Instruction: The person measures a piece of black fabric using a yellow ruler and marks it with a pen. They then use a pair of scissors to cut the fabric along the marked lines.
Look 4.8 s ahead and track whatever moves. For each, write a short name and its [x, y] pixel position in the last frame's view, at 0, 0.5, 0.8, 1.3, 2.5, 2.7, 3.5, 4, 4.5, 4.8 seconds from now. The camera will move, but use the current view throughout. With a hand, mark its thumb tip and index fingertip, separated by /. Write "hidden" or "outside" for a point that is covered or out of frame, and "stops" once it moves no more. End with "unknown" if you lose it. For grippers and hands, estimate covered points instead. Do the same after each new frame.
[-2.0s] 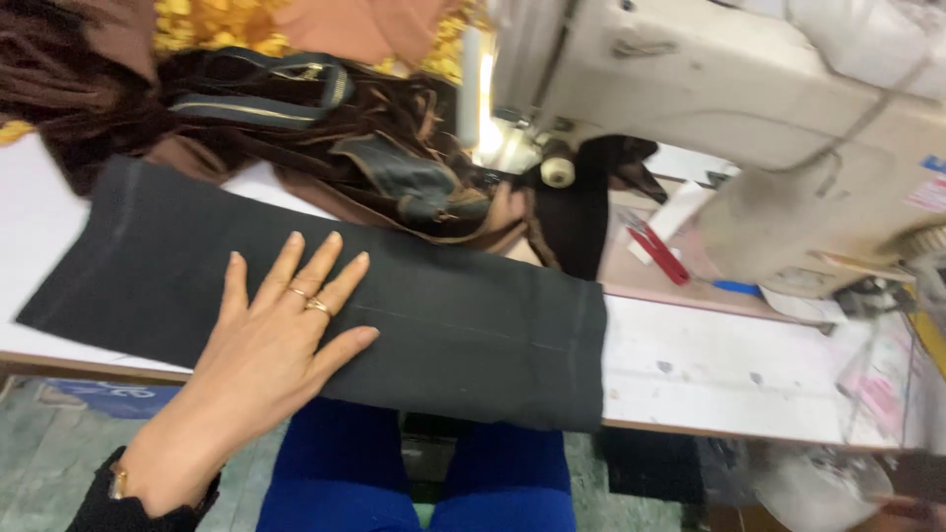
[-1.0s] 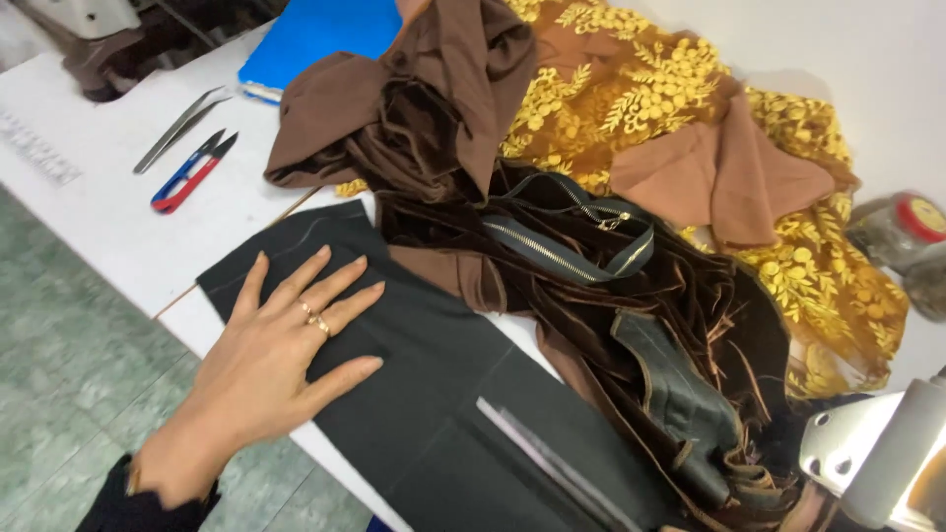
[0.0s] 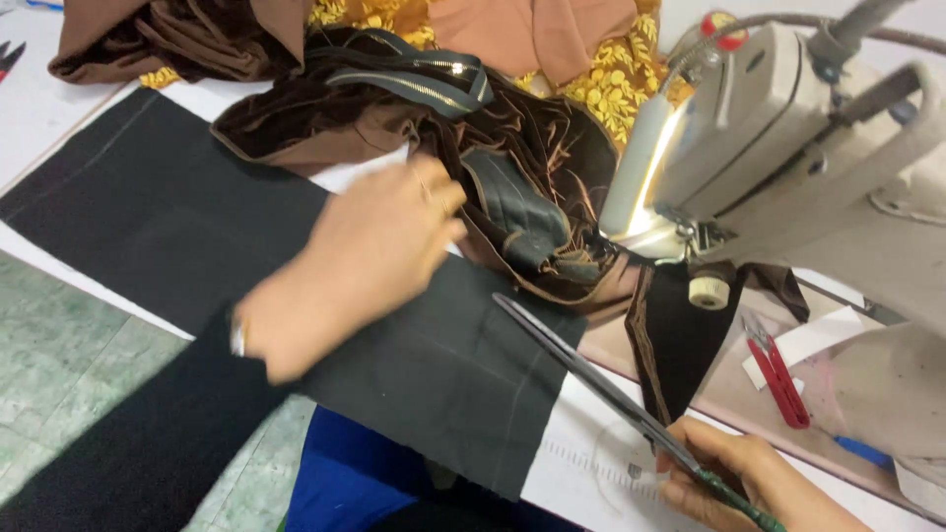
black fabric piece with chalk lines: [288, 259] [324, 289] [333, 289] [341, 292] stops
large green-handled scissors: [650, 429] [715, 460] [743, 509] [730, 504] [710, 475] [707, 476] [709, 477] stops
dark brown velvet garment with zipper: [480, 160] [522, 217] stops
left hand: [464, 225]/[450, 212] [516, 379]/[501, 288] [515, 462]/[515, 416] [518, 461]/[516, 435] stops
right hand: [646, 481]/[665, 491] [732, 511]/[727, 511] outside outside [729, 524]/outside [730, 527]/outside [729, 531]/outside [732, 525]/outside stops

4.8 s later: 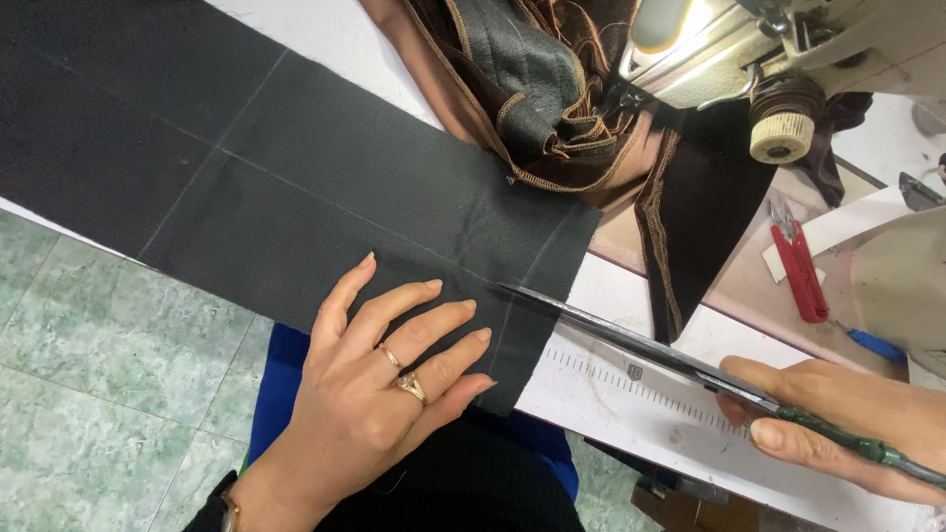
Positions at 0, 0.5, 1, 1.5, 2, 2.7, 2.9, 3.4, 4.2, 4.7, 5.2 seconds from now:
large green-handled scissors: [712, 378] [712, 378] [714, 379] [715, 380] [714, 382] [672, 359] [672, 356] [674, 355] [670, 352] [675, 354] [679, 356]
left hand: [493, 370]/[485, 342] [493, 370]/[485, 342] [493, 369]/[485, 341] [494, 369]/[485, 341] [493, 368]/[484, 342] [482, 370]/[460, 334] [432, 344]/[416, 317] [427, 345]/[427, 316] stops
right hand: [730, 430]/[746, 443] [727, 428]/[747, 441] [724, 424]/[747, 445] [726, 424]/[753, 448] [725, 428]/[753, 448] [675, 401]/[700, 424] [675, 398]/[694, 425] [680, 398]/[709, 422] [671, 400]/[686, 411] [672, 399]/[705, 421] [680, 402]/[715, 421]

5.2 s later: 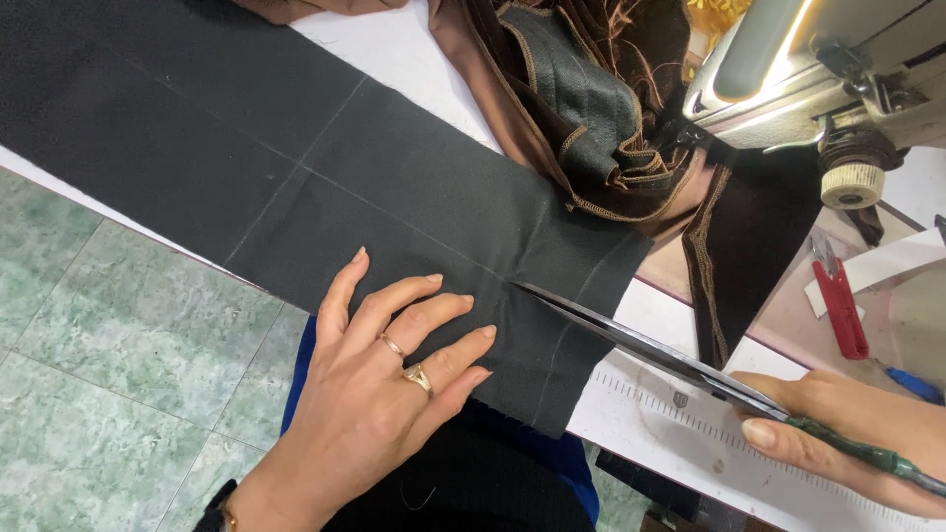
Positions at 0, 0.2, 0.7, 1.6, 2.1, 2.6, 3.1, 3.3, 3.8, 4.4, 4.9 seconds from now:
large green-handled scissors: [720, 386] [721, 381] [694, 368] [672, 364] [669, 359] [671, 357] [673, 362] [674, 363] [665, 357] [634, 338] [636, 338]
left hand: [489, 362]/[490, 337] [488, 364]/[489, 337] [490, 375]/[489, 344] [436, 354]/[434, 313] [436, 353]/[434, 314] [439, 352]/[434, 313] [439, 352]/[433, 313] [438, 353]/[433, 315] [439, 355]/[431, 312] stops
right hand: [723, 431]/[755, 453] [731, 418]/[755, 450] [705, 410]/[739, 433] [701, 410]/[670, 405] [683, 407]/[691, 421] [673, 406]/[696, 417] [667, 406]/[711, 430] [669, 406]/[715, 431] [670, 398]/[703, 428] [631, 378]/[691, 407] [635, 380]/[702, 409]

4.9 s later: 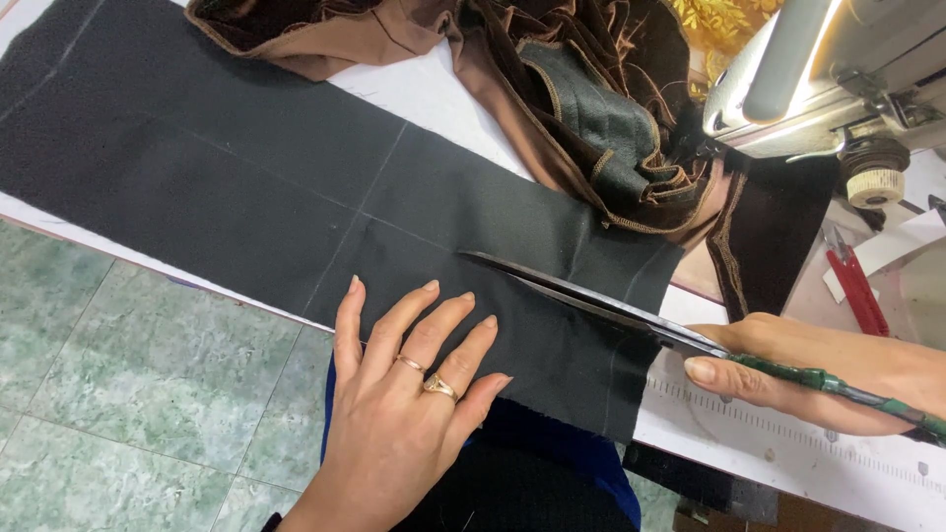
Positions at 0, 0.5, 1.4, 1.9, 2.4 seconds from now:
large green-handled scissors: [677, 334] [675, 332] [640, 320] [642, 317] [694, 306]
left hand: [510, 369]/[493, 329] [510, 369]/[491, 331] [511, 371]/[492, 331] [512, 370]/[493, 330] [512, 357]/[507, 296]
right hand: [682, 374]/[749, 395] [696, 372]/[714, 396] [647, 367]/[649, 346] [646, 362]/[711, 366] [702, 357]/[733, 376]

